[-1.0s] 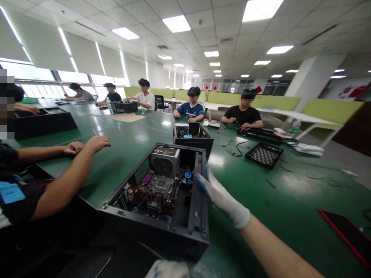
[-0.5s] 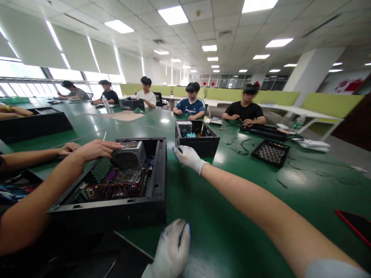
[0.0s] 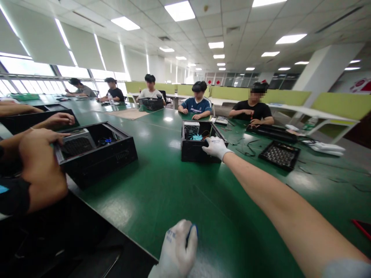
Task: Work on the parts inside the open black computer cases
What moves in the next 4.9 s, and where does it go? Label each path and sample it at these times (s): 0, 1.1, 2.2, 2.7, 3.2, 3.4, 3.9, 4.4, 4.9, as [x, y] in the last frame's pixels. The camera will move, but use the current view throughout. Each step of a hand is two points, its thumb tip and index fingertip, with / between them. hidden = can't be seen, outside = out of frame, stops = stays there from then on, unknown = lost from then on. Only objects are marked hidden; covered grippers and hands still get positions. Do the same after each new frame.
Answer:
black computer case with green motherboard and red card: [200, 141] [272, 246] [265, 250] stops
teal CPU cooler fan: [197, 138] [197, 138] [217, 204] [244, 199] [239, 187] [239, 187] [241, 189] [240, 188] [237, 188]
left hand: [191, 229]/[193, 227] outside outside outside outside outside outside [242, 227]/[237, 215] [226, 226]/[228, 208]
right hand: [203, 147]/[205, 142] outside [227, 233]/[230, 203] [258, 223]/[255, 195] [252, 205]/[248, 180] [257, 205]/[253, 184] [264, 207]/[263, 188] [271, 208]/[268, 192] [274, 209]/[269, 193]

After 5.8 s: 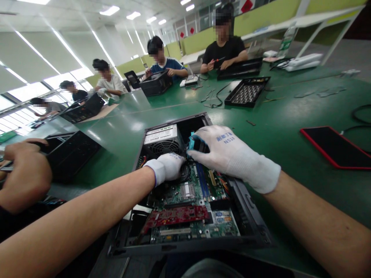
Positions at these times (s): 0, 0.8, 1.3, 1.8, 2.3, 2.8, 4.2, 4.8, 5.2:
black computer case with green motherboard and red card: [185, 185] [185, 185] [185, 185] [185, 185] [185, 185] [185, 185] [153, 175] [105, 157] [65, 158]
teal CPU cooler fan: [195, 142] [195, 143] [195, 143] [194, 142] [194, 142] [194, 142] [169, 143] stops
black computer case with yellow-labelled power supply: [157, 84] [157, 84] [157, 84] [157, 84] [157, 84] [157, 84] [157, 84] [157, 84] [185, 100]
left hand: [181, 174]/[183, 167] [180, 173]/[184, 166] [180, 172]/[183, 165] [177, 167]/[180, 160] [181, 177]/[183, 165] [182, 178]/[184, 166] [124, 200]/[138, 191] [59, 147]/[78, 143] [60, 148]/[68, 148]
right hand: [189, 152]/[195, 139] [189, 151]/[195, 137] [189, 151]/[195, 139] [188, 151]/[195, 139] [189, 151]/[195, 139] [189, 150]/[195, 140] [185, 158]/[192, 135] [115, 142]/[121, 135] [152, 108]/[153, 102]

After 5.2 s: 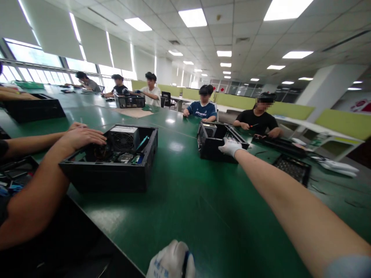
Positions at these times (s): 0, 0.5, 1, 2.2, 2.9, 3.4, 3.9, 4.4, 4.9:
black computer case with yellow-labelled power supply: [220, 142] [228, 157] [266, 216] outside stops
black CPU cooler fan with blue center: hidden hidden [261, 208] [255, 242] [291, 235] [280, 217] hidden hidden hidden
left hand: [124, 143]/[126, 145] [187, 254]/[187, 254] [232, 276]/[227, 274] outside outside outside outside [271, 258]/[259, 235] [244, 254]/[242, 231]
right hand: [214, 144]/[216, 139] [224, 158]/[227, 153] [285, 271]/[272, 244] [274, 272]/[267, 267] [299, 247]/[290, 238] [284, 224]/[279, 221] [341, 249]/[317, 239] [351, 262]/[323, 244] [348, 263]/[324, 248]

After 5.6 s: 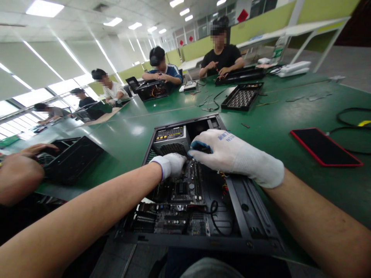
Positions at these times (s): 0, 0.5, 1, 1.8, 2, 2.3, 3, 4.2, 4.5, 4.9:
black computer case with yellow-labelled power supply: [196, 189] [196, 189] [196, 189] [195, 186] [194, 184] [186, 182] [105, 169] [64, 161] stops
large black computer case with blue motherboard: [153, 90] [153, 90] [153, 90] [153, 90] [153, 90] [153, 90] [153, 90] [153, 90] [126, 119] [133, 119]
right hand: [190, 153]/[194, 151] [191, 154]/[194, 152] [191, 154]/[194, 152] [220, 148]/[232, 127] [229, 154]/[231, 138] [221, 149]/[224, 134] [116, 158]/[124, 152] [161, 130]/[164, 117] [160, 121]/[160, 113] [161, 119]/[162, 113]

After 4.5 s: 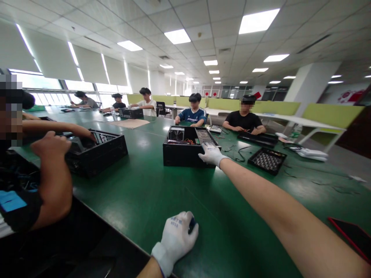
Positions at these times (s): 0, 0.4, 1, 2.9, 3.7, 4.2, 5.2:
large black computer case with blue motherboard: [190, 147] [191, 147] [199, 163] [248, 255] [254, 257] stops
black CPU fan with silver heatsink: hidden hidden hidden [214, 205] [211, 202] [233, 188] [234, 186]
left hand: [195, 223]/[193, 223] [195, 222]/[193, 222] [194, 220]/[193, 218] outside outside outside outside
right hand: [199, 154]/[200, 147] [200, 152]/[201, 147] [211, 179]/[213, 172] unknown

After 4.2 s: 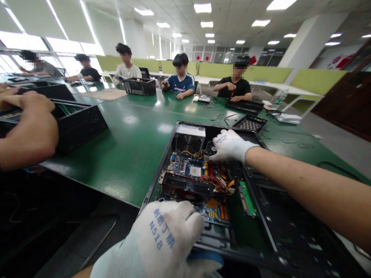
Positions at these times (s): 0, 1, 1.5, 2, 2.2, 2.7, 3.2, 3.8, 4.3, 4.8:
left hand: [213, 252]/[197, 233] [203, 223]/[205, 213] [200, 162]/[200, 156] [198, 176]/[198, 168] stops
right hand: [208, 159]/[218, 148] [228, 153]/[225, 146] [248, 156]/[240, 149] [249, 163]/[239, 151] [249, 165]/[238, 151] stops

